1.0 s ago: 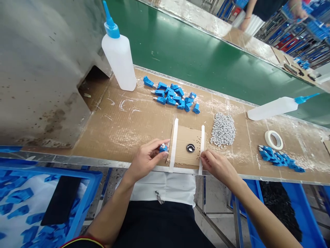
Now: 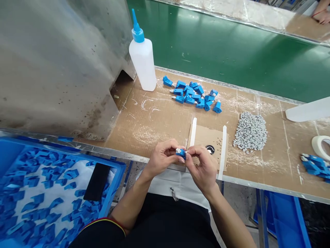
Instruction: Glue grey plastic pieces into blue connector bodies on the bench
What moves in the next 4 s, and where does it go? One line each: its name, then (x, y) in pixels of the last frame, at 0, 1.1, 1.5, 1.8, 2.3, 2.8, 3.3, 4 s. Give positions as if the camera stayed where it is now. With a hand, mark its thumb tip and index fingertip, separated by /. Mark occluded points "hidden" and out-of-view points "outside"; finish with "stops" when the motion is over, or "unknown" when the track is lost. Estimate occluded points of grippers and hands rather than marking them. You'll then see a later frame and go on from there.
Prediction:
blue connector body: (181, 153) (184, 156) (188, 152) (194, 155) (315, 172) hidden hidden hidden
blue connector body: hidden hidden hidden hidden hidden (171, 117) (182, 138) (185, 147)
left hand: (188, 160)/(183, 154) (190, 161)/(187, 154) (194, 157)/(193, 144) (201, 159)/(199, 149) (181, 101)/(186, 94) (171, 119)/(171, 118) (183, 140)/(186, 138) (187, 148)/(192, 141)
right hand: (188, 152)/(186, 157) (190, 158)/(187, 157) (194, 157)/(189, 150) (198, 161)/(192, 153) (317, 168)/(308, 167) (263, 162)/(265, 175) (250, 150)/(249, 157) (228, 156)/(226, 159)

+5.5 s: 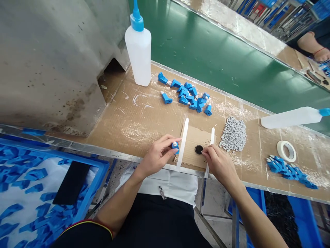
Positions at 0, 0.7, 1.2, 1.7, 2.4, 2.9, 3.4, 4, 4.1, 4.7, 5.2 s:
blue connector body: (175, 145) (175, 146) (177, 149) (177, 150) (179, 150) (178, 150) (182, 158) (192, 161) (189, 155) (281, 171) hidden
blue connector body: (167, 99) (167, 99) (167, 99) (167, 99) (167, 99) (167, 99) (167, 99) (167, 99) (167, 99) (164, 101) (182, 133)
left hand: (177, 149)/(184, 141) (177, 149)/(184, 141) (178, 151)/(185, 143) (178, 152)/(184, 148) (181, 153)/(180, 149) (181, 152)/(180, 149) (184, 161)/(184, 159) (203, 170)/(195, 155) (198, 162)/(191, 148) (166, 106)/(168, 103) (189, 133)/(178, 128)
right hand: (203, 151)/(203, 156) (207, 139)/(207, 144) (212, 141)/(211, 146) (207, 133)/(205, 137) (186, 151)/(184, 155) (184, 150)/(181, 153) (186, 159)/(184, 160) (193, 169)/(189, 164) (189, 162)/(186, 158) (282, 167)/(275, 167) (236, 152)/(232, 153)

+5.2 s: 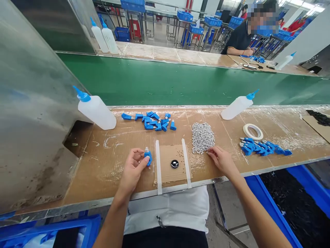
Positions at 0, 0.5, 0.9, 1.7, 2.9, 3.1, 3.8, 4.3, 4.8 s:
blue connector body: (148, 157) (154, 167) (153, 166) (150, 167) (148, 168) (149, 168) (149, 167) (149, 168) (151, 172)
left hand: (150, 156)/(144, 154) (157, 169)/(157, 164) (154, 170)/(156, 164) (151, 171)/(152, 166) (150, 171)/(153, 166) (150, 171)/(153, 166) (151, 171)/(153, 166) (151, 171)/(154, 166) (152, 174)/(152, 170)
right hand: (208, 152)/(206, 154) (201, 158)/(202, 163) (190, 160)/(191, 165) (179, 162)/(180, 167) (179, 157)/(179, 161) (178, 155)/(179, 159) (177, 150)/(178, 154) (175, 148)/(176, 154) (163, 166)/(161, 170)

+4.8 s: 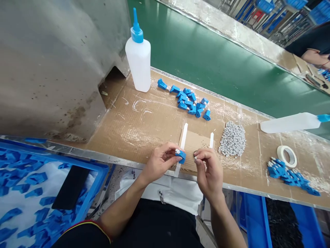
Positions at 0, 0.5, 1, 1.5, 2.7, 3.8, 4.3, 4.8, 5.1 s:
blue connector body: (181, 156) (180, 155) (179, 155) (182, 156) (207, 190) hidden hidden hidden hidden
blue connector body: hidden hidden hidden hidden hidden (181, 147) (179, 155) stops
small grey plastic piece: (195, 158) (183, 154) (182, 153) hidden hidden hidden hidden hidden hidden
left hand: (183, 158)/(181, 154) (185, 158)/(181, 154) (183, 157)/(182, 155) (183, 159)/(183, 155) (212, 205)/(209, 176) (188, 152)/(181, 144) (186, 160)/(183, 154) stops
right hand: (198, 155)/(196, 160) (186, 154)/(184, 158) (185, 154)/(183, 158) (184, 159)/(183, 155) (216, 196)/(219, 192) (239, 158)/(235, 159) (231, 164)/(233, 169) (215, 162)/(211, 165) (213, 161)/(212, 165)

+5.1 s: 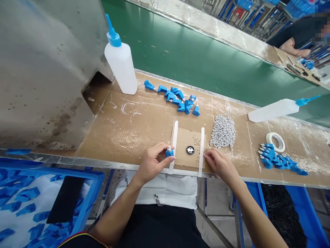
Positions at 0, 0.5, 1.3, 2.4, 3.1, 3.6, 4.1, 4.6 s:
blue connector body: (170, 152) (169, 153) (169, 153) (170, 153) (170, 155) (170, 155) (171, 159) (175, 174)
left hand: (175, 156)/(174, 151) (175, 156)/(174, 152) (175, 157)/(174, 153) (175, 156)/(174, 152) (177, 160)/(173, 156) (177, 161)/(174, 157) (178, 161)/(176, 160) (179, 178)/(178, 162)
right hand: (205, 154)/(205, 158) (202, 153)/(202, 158) (200, 152)/(201, 157) (216, 151)/(214, 156) (176, 156)/(174, 160) (176, 156)/(174, 160) (176, 157)/(175, 163) (178, 181)/(175, 174)

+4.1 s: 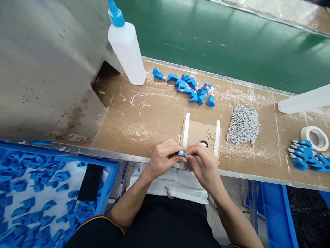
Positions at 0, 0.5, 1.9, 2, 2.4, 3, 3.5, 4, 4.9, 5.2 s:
blue connector body: (182, 154) (187, 171) hidden hidden hidden hidden hidden hidden hidden hidden
blue connector body: hidden hidden (186, 114) (185, 121) (188, 141) (179, 144) (178, 142) stops
small grey plastic piece: hidden hidden hidden hidden hidden hidden (220, 147) (207, 147) stops
left hand: (190, 157)/(188, 155) (192, 176)/(191, 158) (189, 116)/(190, 109) (189, 123)/(189, 119) (201, 138)/(190, 142) (186, 141)/(186, 142) (188, 144)/(187, 136) (183, 143)/(188, 137) (181, 141)/(188, 134) (182, 141)/(188, 132)
right hand: (188, 152)/(187, 159) (191, 179)/(187, 172) (273, 150)/(266, 147) (263, 148)/(256, 147) (256, 150)/(259, 153) (223, 148)/(219, 151) (220, 146)/(220, 151) (210, 147)/(210, 151) stops

